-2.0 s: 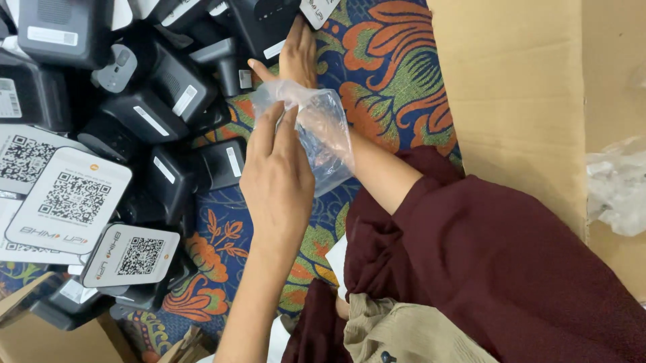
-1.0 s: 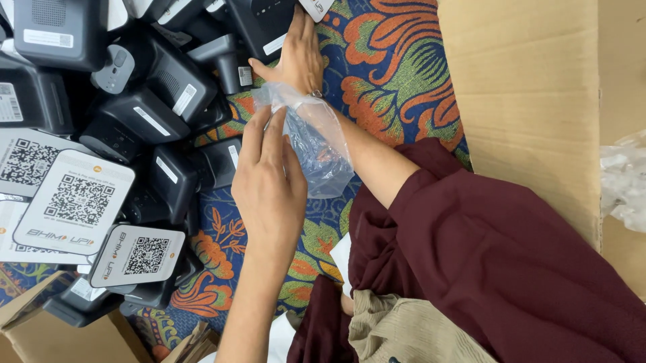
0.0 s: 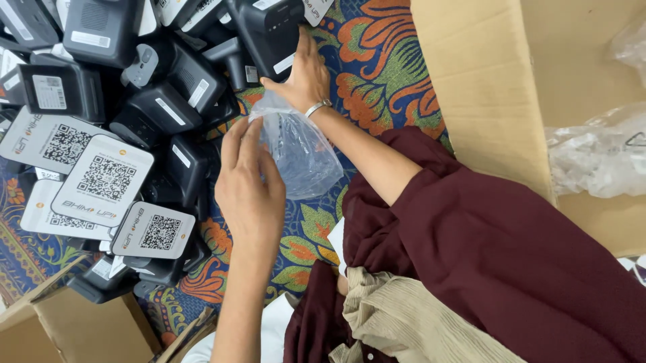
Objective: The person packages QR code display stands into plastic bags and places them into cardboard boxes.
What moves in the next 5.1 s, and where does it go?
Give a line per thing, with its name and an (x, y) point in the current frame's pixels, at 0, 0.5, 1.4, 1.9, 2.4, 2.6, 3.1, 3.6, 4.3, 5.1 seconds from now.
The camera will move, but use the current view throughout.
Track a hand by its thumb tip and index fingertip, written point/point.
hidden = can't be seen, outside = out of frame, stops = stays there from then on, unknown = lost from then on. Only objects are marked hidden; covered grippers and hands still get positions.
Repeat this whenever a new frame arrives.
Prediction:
clear plastic bag: (298, 149) (259, 160) (294, 151) (278, 151) (260, 113) (255, 116) (260, 121) (282, 130) (340, 129) (327, 139)
QR code display stand: (270, 35) (309, 36) (359, 68) (352, 118) (324, 137) (321, 132) (306, 129) (285, 133) (338, 142) (331, 157)
left hand: (260, 149)/(255, 119) (225, 170)/(211, 137) (273, 174)/(260, 128) (267, 163)/(261, 121) (254, 163)/(249, 118) (251, 164)/(241, 118) (273, 171)/(264, 115) (321, 165)/(324, 111) (331, 178)/(319, 121) (296, 128)/(315, 122)
right hand: (264, 80)/(304, 22) (318, 58)/(314, 30) (398, 69)/(365, 70) (403, 64)/(347, 79) (364, 83)/(341, 115) (360, 82)/(341, 112) (336, 102)/(331, 122) (321, 134)/(322, 129) (314, 157)/(313, 146) (328, 186)/(326, 182)

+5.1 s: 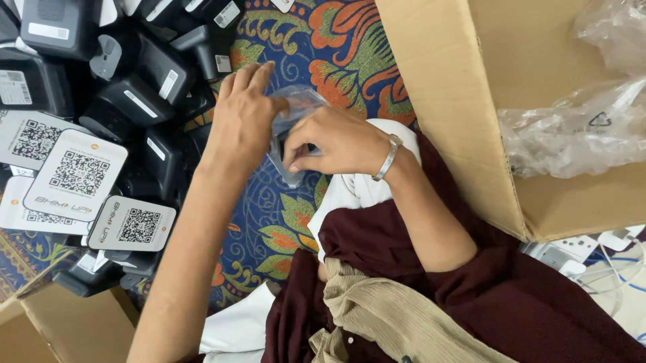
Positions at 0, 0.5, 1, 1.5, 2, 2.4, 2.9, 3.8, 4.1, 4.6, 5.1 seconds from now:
clear plastic bag: (295, 126) (271, 102) (273, 78) (271, 65) (293, 101) (286, 129) (277, 143) (282, 134) (281, 131) (284, 128) (221, 200)
QR code display stand: (295, 141) (281, 127) (284, 105) (280, 95) (297, 113) (286, 134) (277, 147) (285, 141) (284, 137) (285, 130) (224, 208)
left hand: (266, 116)/(285, 110) (217, 98)/(230, 85) (203, 71)/(192, 55) (251, 68)/(253, 53) (278, 92)/(284, 77) (262, 129)/(269, 100) (257, 143)/(260, 116) (268, 175)/(286, 135) (285, 163)/(287, 137) (286, 154)/(275, 140) (189, 228)/(201, 215)
right hand: (295, 170)/(293, 166) (297, 113)/(296, 107) (321, 48)/(325, 30) (290, 103)/(300, 63) (292, 93)/(289, 77) (280, 109)/(288, 97) (275, 125)/(264, 98) (289, 127)/(285, 108) (291, 120)/(289, 105) (296, 107)/(304, 89) (268, 194)/(278, 148)

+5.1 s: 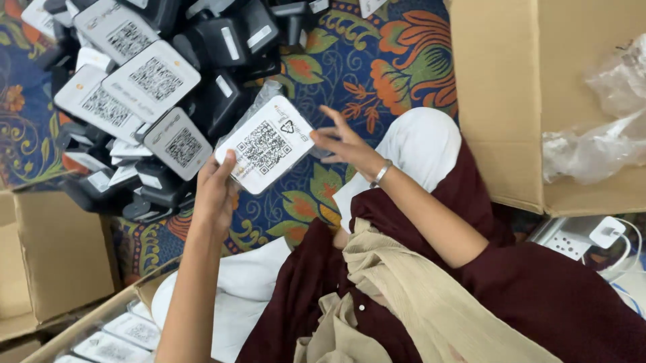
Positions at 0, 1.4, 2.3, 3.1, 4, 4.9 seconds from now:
clear plastic bag: (264, 136) outside outside hidden hidden hidden
QR code display stand: (264, 144) outside outside hidden hidden hidden
clear plastic bag: (585, 153) (585, 153) (585, 153) (585, 153) (516, 187) (328, 173)
left hand: (231, 151)/(240, 147) outside outside (385, 189)/(374, 165) (495, 179)/(492, 141) (285, 180)/(300, 179)
right hand: (315, 135)/(324, 107) outside outside (423, 179)/(427, 146) (623, 207)/outside (380, 130)/(368, 135)

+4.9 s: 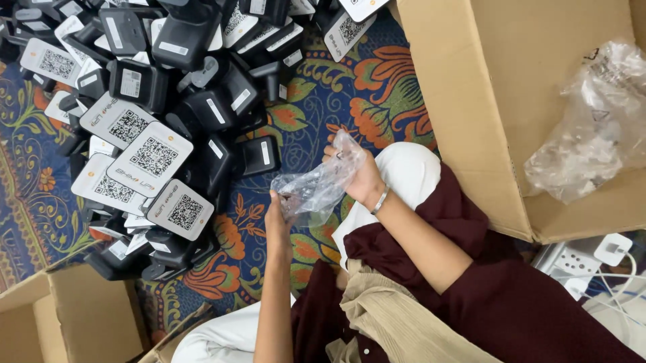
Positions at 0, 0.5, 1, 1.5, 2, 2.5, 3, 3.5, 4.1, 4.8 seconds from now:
clear plastic bag: (318, 184) (314, 182) (275, 167) (270, 165) (283, 151) (300, 135) (323, 129) (315, 140) (279, 185) (295, 175)
QR code display stand: (361, 7) (361, 7) (361, 7) hidden hidden hidden (350, 8) (334, 12) (317, 162) (293, 171)
left hand: (270, 195)/(287, 192) (255, 188)/(288, 190) (257, 180)/(247, 158) (258, 187)/(240, 159) (309, 180)/(285, 170) (304, 175)/(307, 152) (315, 146)/(323, 129) (297, 152)/(296, 128) (264, 178)/(264, 148) (325, 197)/(318, 156)
right hand: (346, 136)/(335, 143) (353, 135)/(345, 132) (347, 127)/(334, 125) (322, 148)/(323, 144) (312, 156)/(315, 152) (325, 145)/(328, 132) (360, 18)/(357, 23) (352, 31)/(341, 29) (354, 133)/(337, 137) (311, 174)/(314, 168)

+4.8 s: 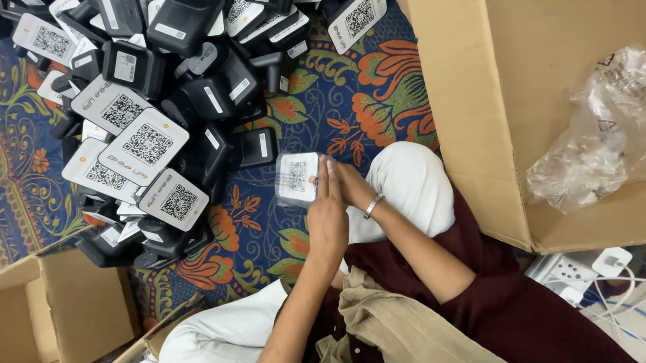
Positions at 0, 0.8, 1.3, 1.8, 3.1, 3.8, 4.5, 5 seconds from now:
clear plastic bag: (301, 178) (318, 170) (307, 158) (299, 164) (318, 197) (191, 325) outside outside
QR code display stand: (301, 178) (320, 178) (312, 165) (302, 176) (318, 202) outside outside outside
left hand: (331, 203)/(325, 161) (295, 178)/(307, 155) (275, 118)/(274, 110) (286, 159)/(286, 149) (298, 189)/(294, 188) (184, 361)/(175, 335) outside outside
right hand: (316, 178)/(320, 171) (326, 188)/(325, 178) (334, 165)/(340, 161) (312, 190)/(321, 147) (337, 156)/(336, 155) (218, 344)/(198, 290) outside outside

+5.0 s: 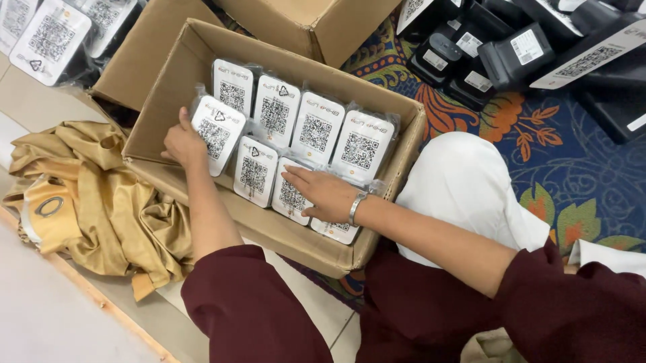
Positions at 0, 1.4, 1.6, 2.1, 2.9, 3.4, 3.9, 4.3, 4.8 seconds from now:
clear plastic bag: outside outside outside outside (584, 190) (615, 165) (623, 165) (618, 169) outside
left hand: (179, 109)/(189, 126) outside outside outside (642, 206)/outside outside/(641, 135) outside outside outside
right hand: (306, 214)/(285, 171) outside outside outside outside outside outside outside outside

